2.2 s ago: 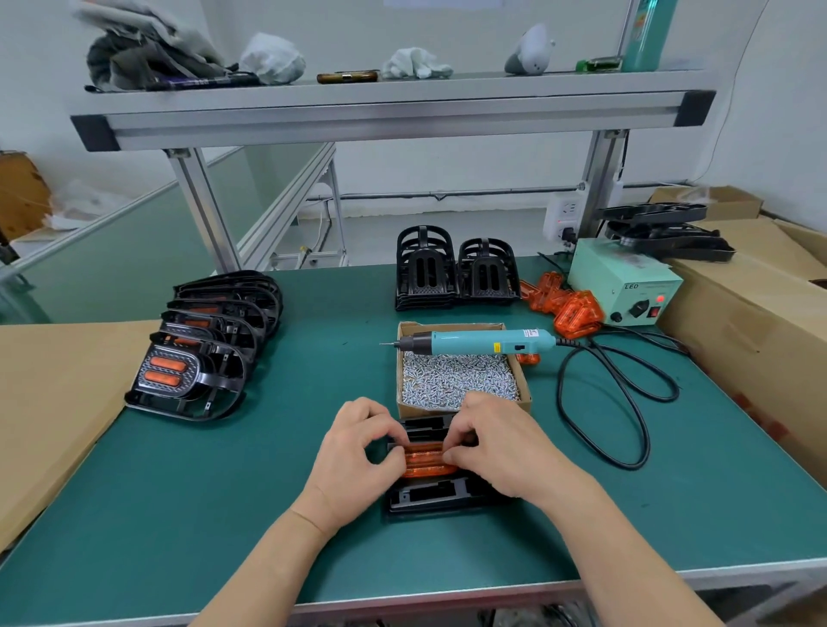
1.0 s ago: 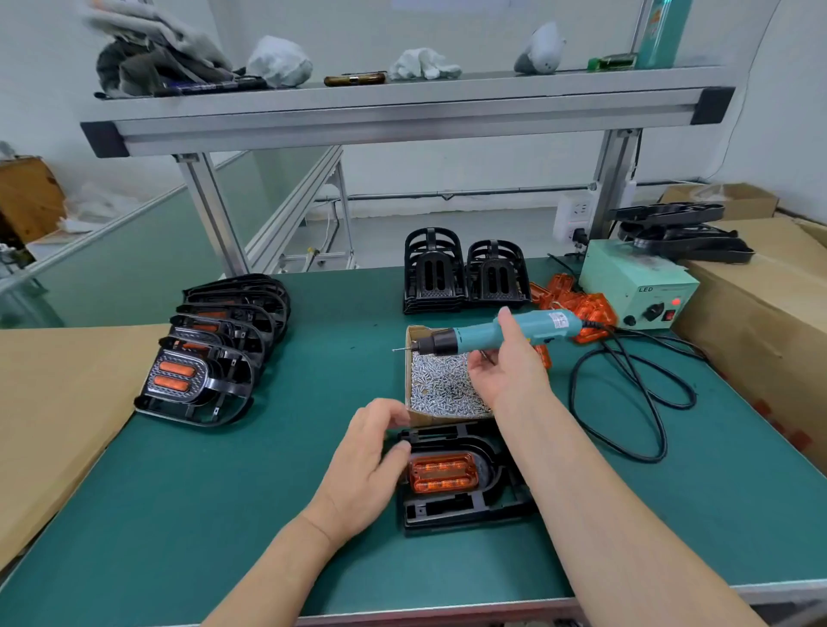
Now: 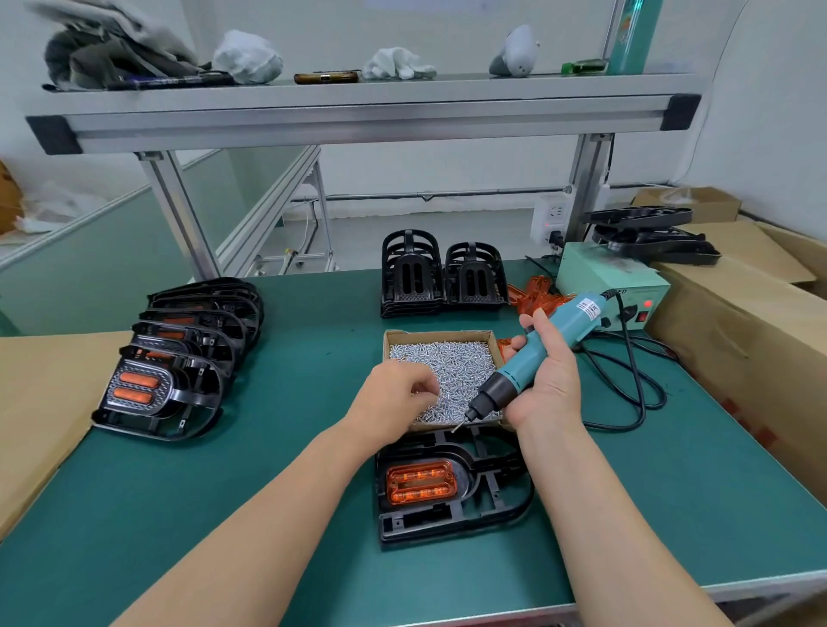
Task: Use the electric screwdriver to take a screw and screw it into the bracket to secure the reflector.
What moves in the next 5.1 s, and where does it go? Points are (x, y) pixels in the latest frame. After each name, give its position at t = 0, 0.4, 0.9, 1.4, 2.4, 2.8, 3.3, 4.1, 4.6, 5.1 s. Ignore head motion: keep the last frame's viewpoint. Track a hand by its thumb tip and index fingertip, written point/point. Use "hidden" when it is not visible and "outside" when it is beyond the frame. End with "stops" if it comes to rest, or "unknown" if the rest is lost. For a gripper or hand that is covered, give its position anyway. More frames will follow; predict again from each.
teal electric screwdriver: (538, 353) (543, 360) (551, 361) (554, 362) (558, 369) (559, 347) (507, 342) (483, 341) (566, 356) (564, 373)
orange reflector: (420, 483) (420, 483) (420, 483) (420, 483) (420, 483) (435, 487) (434, 486) (433, 486) (438, 484) (430, 484)
small silver screw: hidden hidden (432, 433) (440, 439) (436, 452) (453, 472) hidden hidden hidden hidden
left hand: (429, 392)/(435, 397) (415, 390)/(433, 385) (427, 447)/(429, 434) (439, 457)/(436, 445) (429, 463)/(424, 414) (428, 482)/(439, 483) (426, 487)/(440, 486) (427, 487)/(439, 488) (432, 483)/(447, 479) (421, 388)/(429, 389)
right hand: (525, 310)/(520, 317) (523, 321)/(523, 330) (539, 313)/(541, 326) (535, 319)/(540, 330) (534, 332)/(541, 344) (514, 327)/(528, 345) (463, 332)/(476, 345) (440, 339)/(452, 352) (565, 314)/(551, 329) (551, 337)/(552, 346)

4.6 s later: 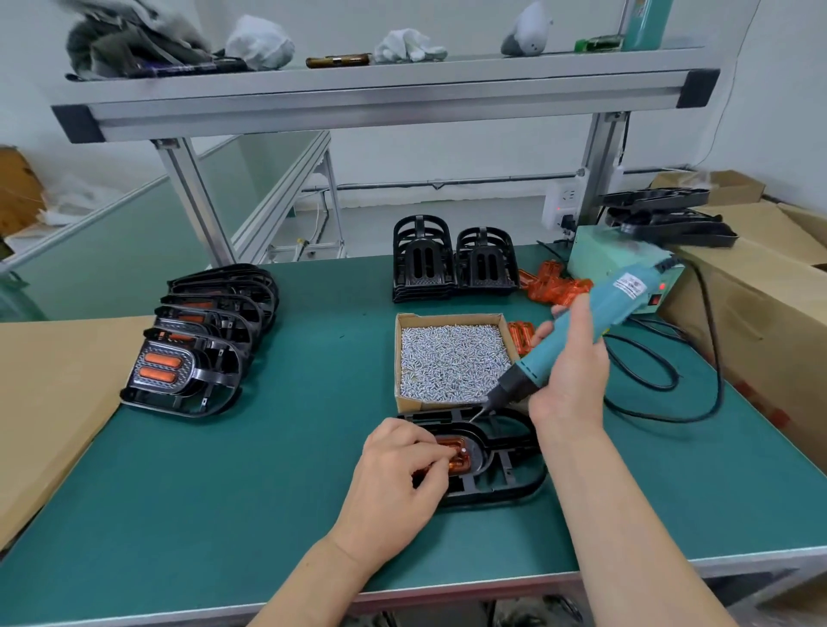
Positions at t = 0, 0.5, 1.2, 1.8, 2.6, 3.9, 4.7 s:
teal electric screwdriver: (575, 334) (573, 352) (573, 352) (577, 323) (571, 326) (493, 324) (452, 328)
orange reflector: (448, 455) (441, 455) (441, 455) (441, 455) (441, 455) (430, 455) (426, 457)
left hand: (443, 456)/(457, 452) (432, 367)/(439, 368) (452, 376)/(456, 378) (456, 420)/(454, 421) (446, 426)/(442, 430) (443, 489)/(407, 415) (448, 489)/(411, 426)
right hand: (575, 293)/(560, 308) (560, 316)/(561, 326) (551, 318)/(558, 326) (548, 283)/(558, 296) (531, 291)/(542, 305) (450, 310)/(464, 317) (403, 329)/(416, 335)

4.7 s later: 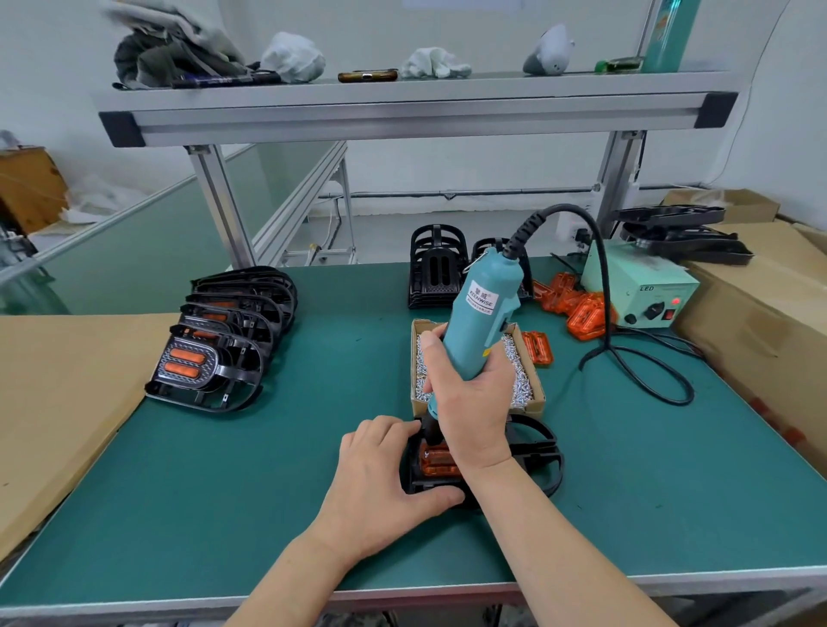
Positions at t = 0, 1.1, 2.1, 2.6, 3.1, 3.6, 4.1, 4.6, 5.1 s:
teal electric screwdriver: (473, 334) (451, 332) (504, 325) (482, 359) stops
left hand: (463, 491)/(426, 429) (461, 492)/(432, 447) (460, 492)/(430, 424) stops
right hand: (426, 333)/(437, 338) (409, 336)/(428, 353) (516, 288)/(500, 304) (475, 342)/(477, 347) (475, 367)/(477, 360) (495, 386)/(492, 363) (511, 377)/(511, 385) (525, 392)/(548, 410) (522, 413)/(534, 414)

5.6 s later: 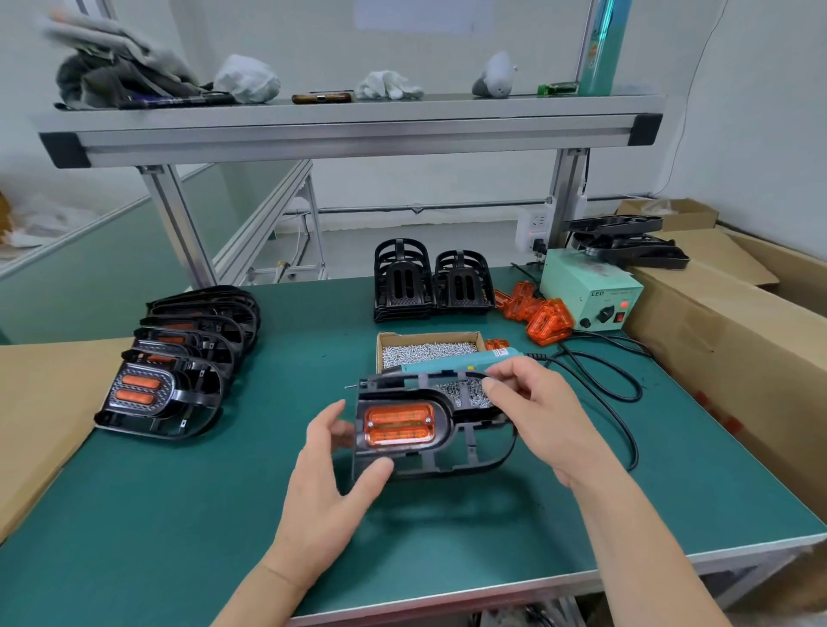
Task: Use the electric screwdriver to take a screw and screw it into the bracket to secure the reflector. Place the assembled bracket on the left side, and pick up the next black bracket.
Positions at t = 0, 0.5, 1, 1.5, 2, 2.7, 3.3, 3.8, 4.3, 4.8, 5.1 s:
black plastic bracket: (434, 424) (386, 434) (316, 410) (195, 394) (154, 408) (140, 416) (136, 416) stops
orange reflector: (398, 424) (353, 421) (278, 410) (170, 391) (126, 402) (117, 413) stops
left hand: (384, 465)/(351, 403) (324, 441)/(337, 410) (303, 425)/(314, 433) (183, 434)/(195, 439) (125, 444)/(135, 455) (176, 433)/(135, 464) (204, 445)/(172, 448) (261, 434)/(236, 434) (379, 427)/(360, 442) (374, 432)/(360, 444) (374, 434)/(359, 446)
right hand: (483, 382)/(482, 383) (439, 422)/(425, 424) (389, 411)/(374, 460) (389, 421)/(371, 454) (386, 428)/(370, 456) (384, 430)/(369, 458) (384, 433)/(369, 458) (384, 432)/(370, 458) (388, 425)/(391, 454) (431, 289)/(427, 268) (432, 306)/(424, 288)

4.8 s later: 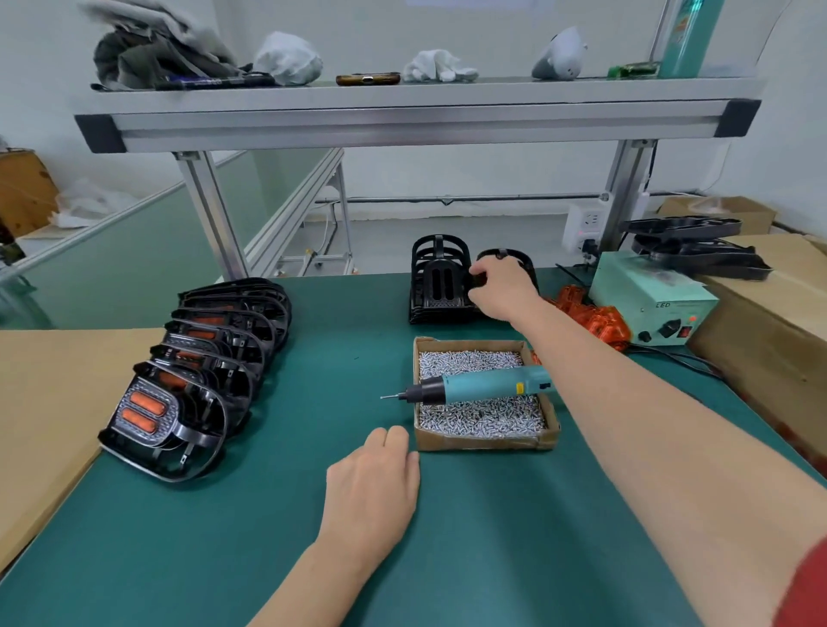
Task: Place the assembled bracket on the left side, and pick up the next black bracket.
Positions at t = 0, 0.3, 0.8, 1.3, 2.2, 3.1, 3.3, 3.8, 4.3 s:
black plastic bracket: (441, 273) (438, 272) (437, 268) (440, 256) (469, 389) (478, 412) (481, 421) (489, 479) (491, 506)
left hand: (411, 448)/(396, 461) (411, 450)/(394, 463) (409, 453)/(394, 466) (407, 454)/(394, 465) (414, 444)/(367, 390) (414, 447)/(416, 446) (409, 454)/(406, 460) (412, 478)/(386, 521) (396, 468)/(375, 493)
right hand: (474, 292)/(470, 269) (472, 310)/(464, 289) (466, 286)/(469, 287) (473, 277)/(470, 272) (523, 433)/(519, 421) (542, 417)/(546, 365) (562, 406)/(573, 359) (559, 450)/(546, 436) (569, 438)/(579, 453)

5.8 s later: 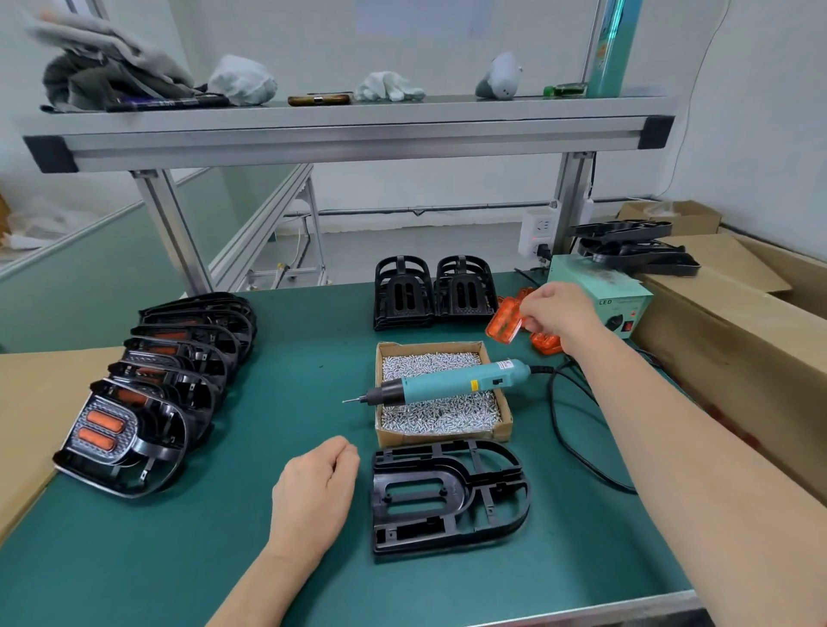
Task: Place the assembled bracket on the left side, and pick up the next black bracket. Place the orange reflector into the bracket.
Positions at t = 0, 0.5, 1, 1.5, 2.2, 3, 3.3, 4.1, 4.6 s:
orange reflector: (505, 319) (470, 357) (447, 427) (431, 466) (413, 440) (416, 464) (411, 477) (408, 494) (410, 492)
left hand: (341, 448)/(332, 471) (361, 443)/(347, 472) (414, 434)/(423, 414) (409, 441)/(418, 421) (390, 440)/(391, 416) (385, 474)/(389, 461) (379, 481)/(381, 480) (376, 495)/(377, 495) (381, 497)/(384, 492)
right hand: (529, 316)/(522, 311) (491, 352)/(491, 342) (469, 413)/(464, 404) (436, 434)/(423, 424) (446, 452)/(441, 426) (448, 468)/(444, 457) (435, 470)/(431, 468) (429, 478)/(427, 480) (431, 470)/(428, 472)

